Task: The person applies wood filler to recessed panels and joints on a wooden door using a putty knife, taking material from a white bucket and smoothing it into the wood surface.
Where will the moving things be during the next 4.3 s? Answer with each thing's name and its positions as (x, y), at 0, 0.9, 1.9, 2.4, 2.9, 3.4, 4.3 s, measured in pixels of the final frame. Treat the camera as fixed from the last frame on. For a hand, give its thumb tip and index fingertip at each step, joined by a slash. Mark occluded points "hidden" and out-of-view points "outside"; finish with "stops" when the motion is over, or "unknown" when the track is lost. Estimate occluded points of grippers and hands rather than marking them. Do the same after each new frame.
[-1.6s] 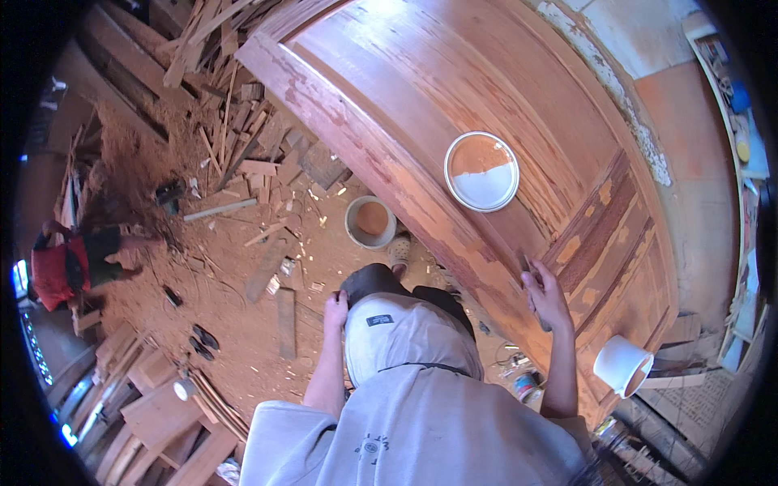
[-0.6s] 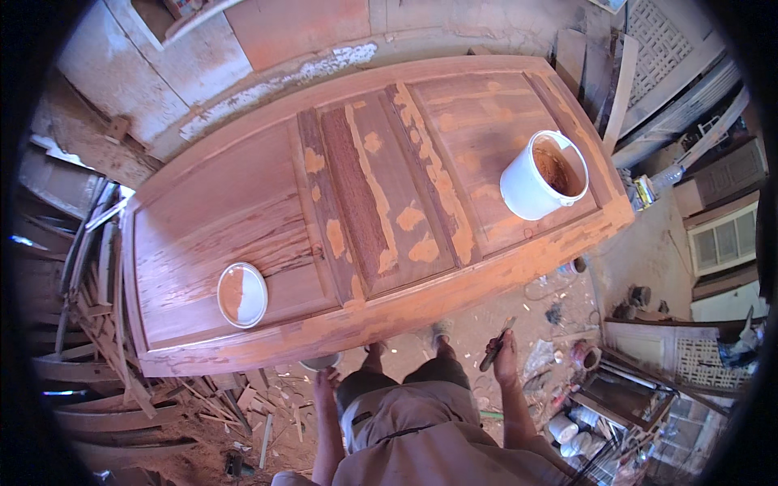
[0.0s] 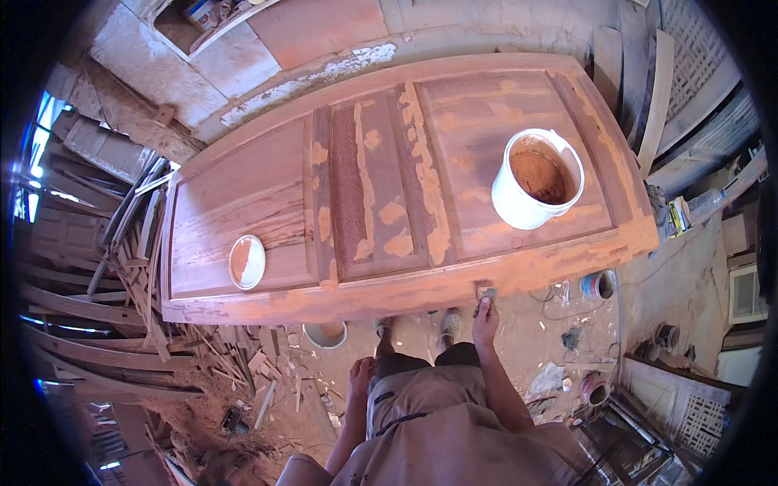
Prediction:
putty knife with dark handle: (484, 305) (476, 318) (519, 299) (469, 311) (491, 274) (584, 291) (606, 177)
left hand: (364, 360)/(372, 359) (374, 350)/(381, 349) (364, 369)/(372, 367) (360, 360)/(369, 357) (368, 334)/(373, 330) (360, 281)/(367, 283) (444, 275)/(427, 274)
right hand: (486, 299)/(477, 309) (477, 311)/(469, 319) (517, 297)/(524, 298) (467, 307)/(473, 308) (491, 273)/(490, 274) (589, 290)/(585, 282) (612, 188)/(606, 173)

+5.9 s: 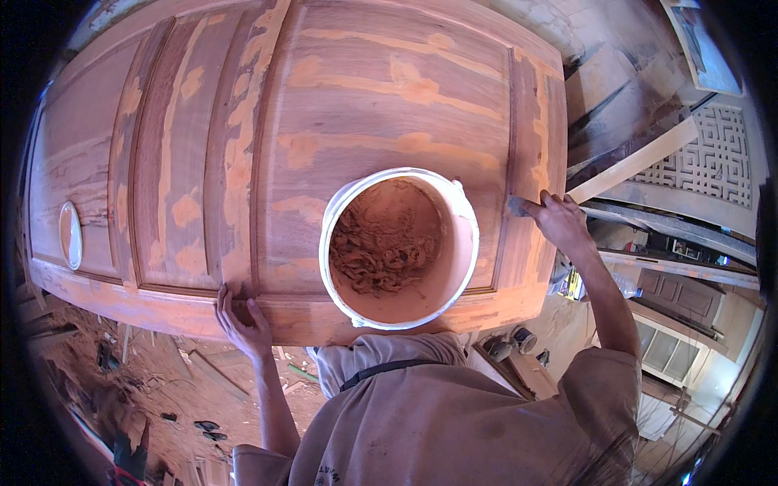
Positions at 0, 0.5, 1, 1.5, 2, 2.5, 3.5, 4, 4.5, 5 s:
right hand: (542, 214)/(528, 203) (526, 221)/(518, 209) (533, 214)/(526, 206) (533, 216)/(530, 212) (539, 210)/(541, 209) (546, 220)/(537, 207) (542, 221)/(528, 203) (543, 223)/(533, 210) (538, 219)/(528, 198) (532, 222)/(518, 198)

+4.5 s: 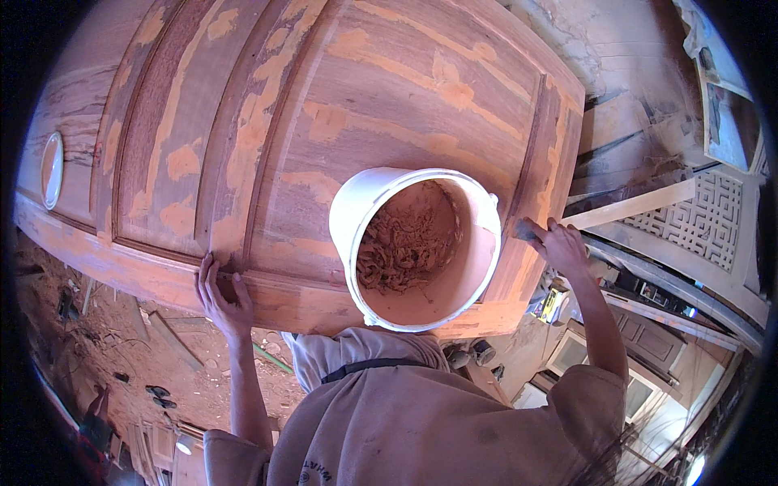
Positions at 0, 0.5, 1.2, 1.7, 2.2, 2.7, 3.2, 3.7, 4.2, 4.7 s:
putty knife with dark handle: (537, 236) (530, 237) (530, 233) (542, 234) (531, 235) (529, 232) (557, 250) (530, 242) (529, 232) (532, 228)
right hand: (535, 242)/(529, 220) (528, 243)/(520, 218) (528, 239)/(518, 217) (542, 238)/(534, 219) (527, 241)/(523, 217) (526, 239)/(521, 219) (551, 256)/(550, 235) (525, 247)/(524, 223) (525, 240)/(519, 217) (524, 235)/(516, 212)

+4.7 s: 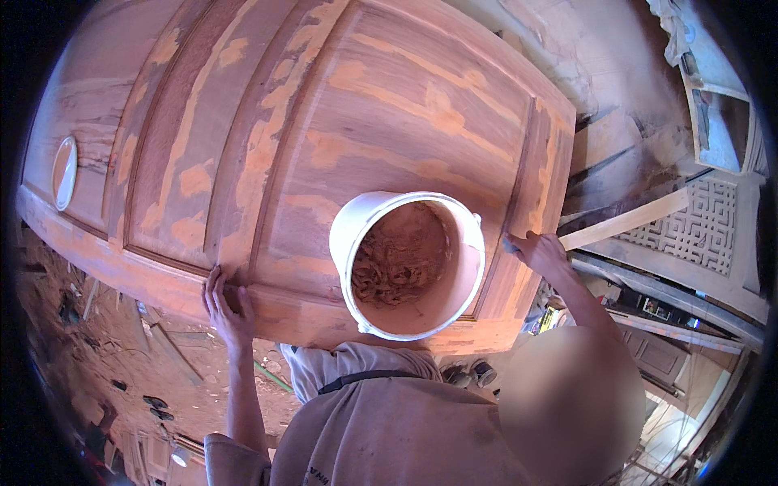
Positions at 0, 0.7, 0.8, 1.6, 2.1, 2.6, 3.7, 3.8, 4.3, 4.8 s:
putty knife with dark handle: (525, 248) (496, 298) (486, 298) (503, 269) (517, 253) (515, 255) (517, 253) (517, 254) (537, 259) (524, 252)
left hand: (239, 287)/(223, 273) (234, 281)/(219, 268) (229, 285)/(214, 272) (297, 309)/(294, 307) (258, 303)/(254, 305) (262, 306)/(259, 308) (266, 307)/(261, 307) stops
right hand: (518, 255)/(509, 234) (513, 285)/(499, 287) (506, 289)/(491, 291) (504, 272)/(507, 266) (505, 244)/(518, 248) (503, 246)/(514, 247) (504, 251)/(511, 247) (506, 251)/(516, 249) (522, 249)/(538, 257) (510, 246)/(528, 251)

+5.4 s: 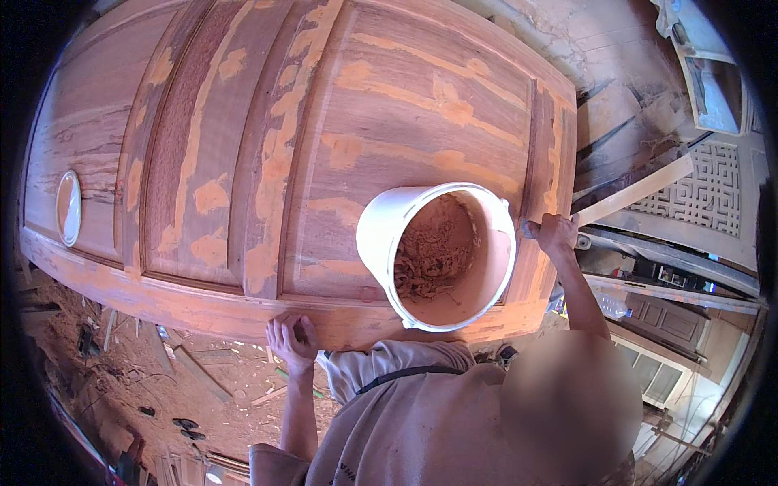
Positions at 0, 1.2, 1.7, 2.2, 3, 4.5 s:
putty knife with dark handle: (547, 233) (510, 281) (532, 257) (526, 253) (528, 238) (546, 231)
right hand: (529, 224)/(546, 229) (518, 264)/(510, 264) (532, 258)/(543, 241) (524, 256)/(535, 239) (524, 239)/(536, 225) (537, 228)/(544, 226)

